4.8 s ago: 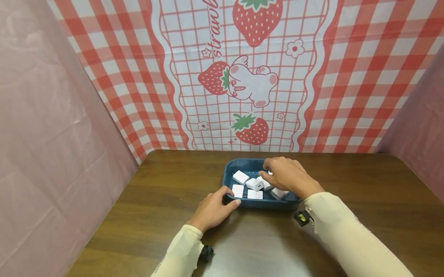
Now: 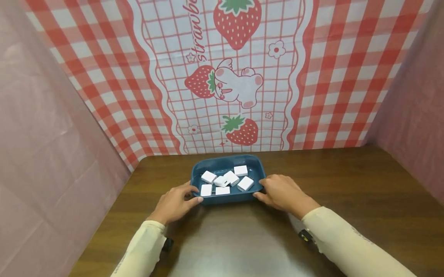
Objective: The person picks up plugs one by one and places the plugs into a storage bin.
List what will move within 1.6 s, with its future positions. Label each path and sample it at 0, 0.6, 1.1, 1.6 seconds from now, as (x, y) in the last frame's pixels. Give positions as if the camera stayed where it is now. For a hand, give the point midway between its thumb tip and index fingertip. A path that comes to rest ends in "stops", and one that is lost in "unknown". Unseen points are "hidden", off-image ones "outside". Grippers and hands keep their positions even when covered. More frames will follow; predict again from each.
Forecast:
blue plastic storage bin: (228, 179) (197, 169) stops
left hand: (206, 195) (176, 179) (177, 175) (186, 174)
right hand: (262, 192) (231, 178) (236, 171) (271, 182)

